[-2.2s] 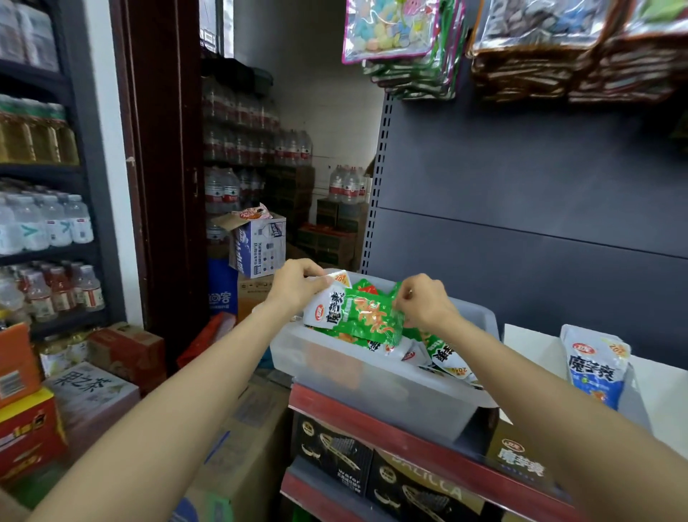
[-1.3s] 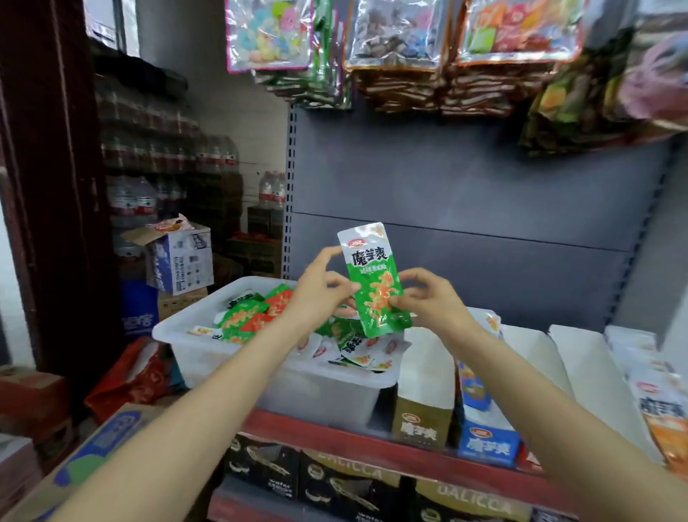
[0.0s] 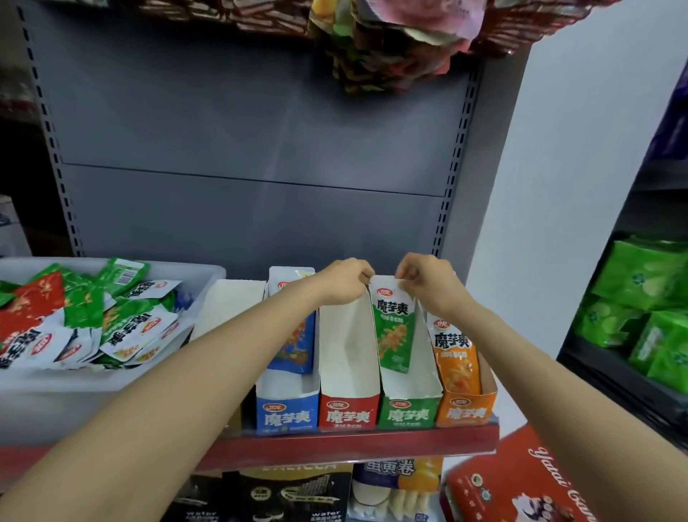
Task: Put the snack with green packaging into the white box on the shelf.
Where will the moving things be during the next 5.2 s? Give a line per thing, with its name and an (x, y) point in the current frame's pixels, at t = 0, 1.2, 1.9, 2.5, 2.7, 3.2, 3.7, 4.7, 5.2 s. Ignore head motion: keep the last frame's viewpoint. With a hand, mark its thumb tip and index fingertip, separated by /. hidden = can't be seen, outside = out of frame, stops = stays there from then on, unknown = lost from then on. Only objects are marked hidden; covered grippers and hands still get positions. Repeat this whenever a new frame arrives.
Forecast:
green konjac snack packet: (393, 323) (392, 313) (384, 303) (384, 303) (384, 303) (384, 303) (384, 303) hidden hidden
green konjac snack packet: (134, 323) (134, 323) (134, 323) (128, 324) (127, 303) (171, 283) (319, 285) (398, 335) (393, 324)
left hand: (351, 285)/(370, 277) (361, 288)/(369, 272) (252, 271)/(265, 262) (90, 326)/(82, 297) (93, 328)/(83, 296) (150, 293)/(142, 282) (296, 290)/(290, 283) (371, 302)/(371, 279) (368, 292)/(372, 270)
right hand: (405, 281)/(397, 280) (403, 272)/(394, 277) (288, 278)/(281, 268) (119, 321)/(153, 298) (142, 289)/(155, 266) (194, 241)/(204, 234) (362, 241)/(355, 236) (390, 285)/(386, 286) (386, 277)/(377, 268)

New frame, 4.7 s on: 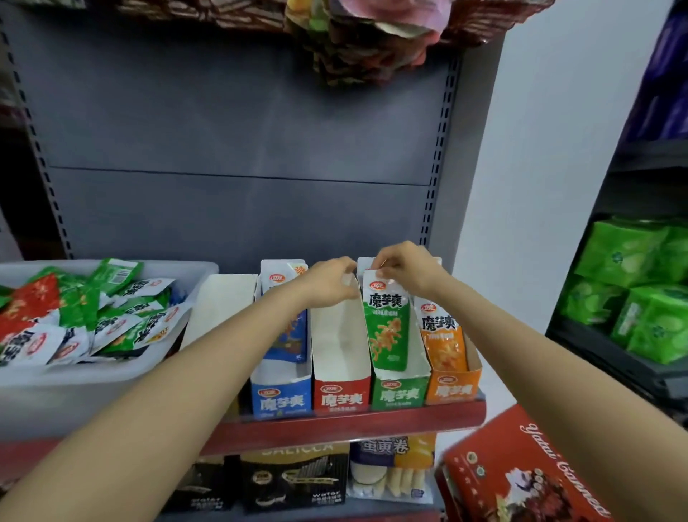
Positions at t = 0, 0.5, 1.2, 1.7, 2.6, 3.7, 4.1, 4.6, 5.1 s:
green konjac snack packet: (387, 321) (382, 311) (377, 308) (377, 308) (377, 308) hidden hidden hidden hidden
green konjac snack packet: (145, 332) (145, 332) (145, 332) (131, 303) (341, 257) (385, 320) (380, 316) (346, 306) (346, 306)
left hand: (360, 289)/(360, 268) (357, 280)/(360, 259) (133, 305)/(136, 283) (113, 314)/(112, 272) (312, 272)/(305, 263) (371, 311)/(356, 266) (362, 302)/(355, 262) (223, 275)/(223, 278) (90, 332)/(80, 299)
right hand: (378, 273)/(374, 274) (374, 266)/(365, 257) (148, 307)/(186, 305) (141, 297)/(152, 263) (358, 219)/(367, 227) (380, 281)/(371, 267) (374, 277)/(368, 262) (251, 281)/(243, 277) (143, 307)/(151, 309)

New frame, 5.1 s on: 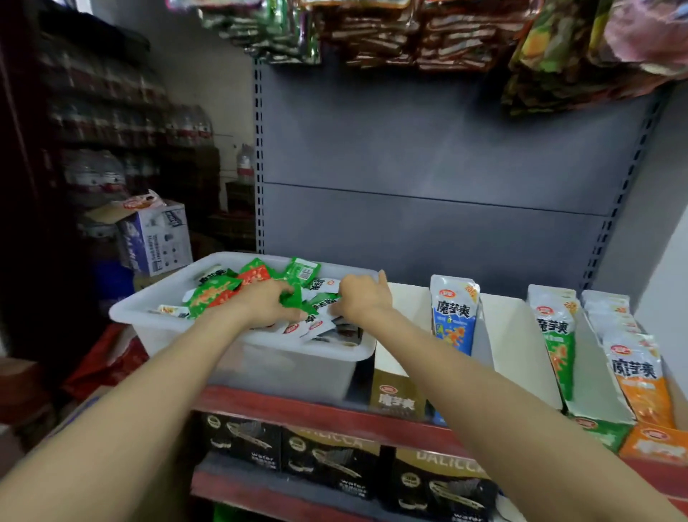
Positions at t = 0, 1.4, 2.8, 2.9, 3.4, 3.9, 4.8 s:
green konjac snack packet: (317, 302) (431, 267) (565, 353) (569, 354) (563, 349) stops
left hand: (307, 316)/(293, 288) (408, 276)/(408, 276) (562, 351)/(547, 290) (556, 331)/(540, 278) (392, 279)/(395, 267) (300, 310)/(282, 278) (330, 294)/(328, 262)
right hand: (338, 302)/(348, 304) (451, 245)/(457, 244) (569, 313)/(560, 287) (560, 311)/(553, 288) (414, 293)/(405, 278) (337, 294)/(321, 273) (345, 256)/(337, 259)

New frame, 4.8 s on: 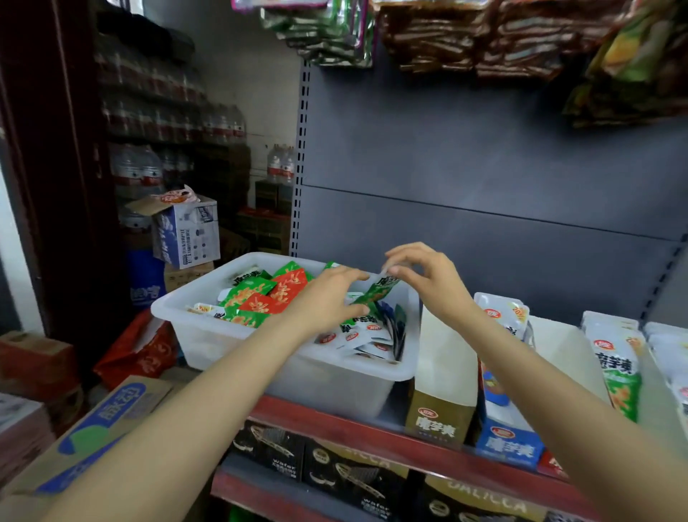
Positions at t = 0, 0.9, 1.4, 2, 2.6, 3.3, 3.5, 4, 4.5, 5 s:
green konjac snack packet: (376, 291) (607, 322) (677, 351) (629, 396) (628, 388) stops
green konjac snack packet: hidden hidden hidden hidden hidden hidden hidden (378, 292) (520, 295) outside
left hand: (369, 306)/(367, 272) (580, 328)/(576, 318) (605, 340)/(587, 299) (579, 343)/(577, 313) (425, 296)/(427, 290) (350, 325)/(334, 303) (349, 315)/(334, 286) (356, 306)/(347, 275) (490, 302)/(478, 300) (596, 351)/(582, 307)
right hand: (388, 268)/(379, 270) (628, 301)/(639, 300) outside (634, 355)/(619, 317) (471, 307)/(466, 285) (374, 346)/(365, 322) (367, 324)/(371, 322) (400, 291)/(395, 266) (547, 270)/(537, 271) outside

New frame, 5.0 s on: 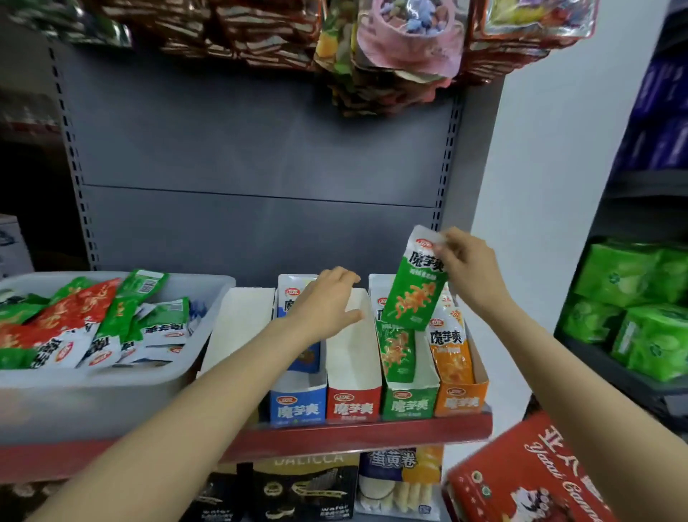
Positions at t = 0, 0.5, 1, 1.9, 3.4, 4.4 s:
green konjac snack packet: (417, 279) (398, 337) (392, 338) (392, 338) (392, 338) hidden
green konjac snack packet: hidden hidden hidden (147, 304) (420, 302) (393, 332)
left hand: (365, 307)/(358, 272) (385, 336)/(368, 284) (223, 292)/(229, 281) (83, 354)/(73, 331) (380, 317)/(367, 300) (219, 282)/(228, 279)
right hand: (436, 244)/(437, 254) (400, 305)/(393, 290) (267, 289)/(259, 276) (175, 275)/(175, 280) (417, 260)/(419, 258) (266, 291)/(262, 267)

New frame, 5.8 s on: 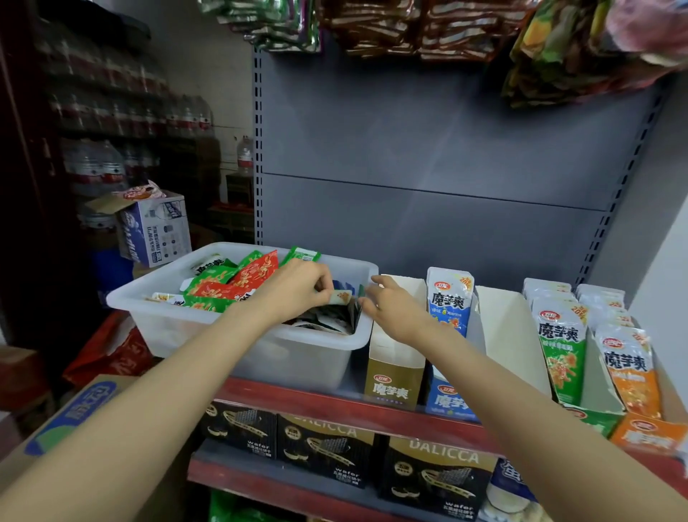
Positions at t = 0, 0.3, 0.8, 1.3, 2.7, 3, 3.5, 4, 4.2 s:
green konjac snack packet: (335, 298) (321, 277) (325, 272) (408, 246) (566, 345) stops
green konjac snack packet: hidden hidden hidden hidden (340, 292) (340, 292) (333, 294) (321, 265) (326, 264)
left hand: (328, 290)/(329, 293) (311, 262)/(310, 267) (312, 242)/(314, 250) (382, 204)/(378, 191) (480, 283)/(486, 276) (339, 275)/(344, 269) (333, 313)/(334, 296) (306, 243)/(309, 251) (308, 238)/(310, 247)
right hand: (361, 299)/(369, 292) (362, 299)/(368, 290) (362, 299)/(366, 293) (416, 260)/(409, 257) (502, 308)/(493, 285) (375, 289)/(377, 262) (357, 290)/(357, 289) (357, 286)/(358, 273) (344, 274)/(346, 241)

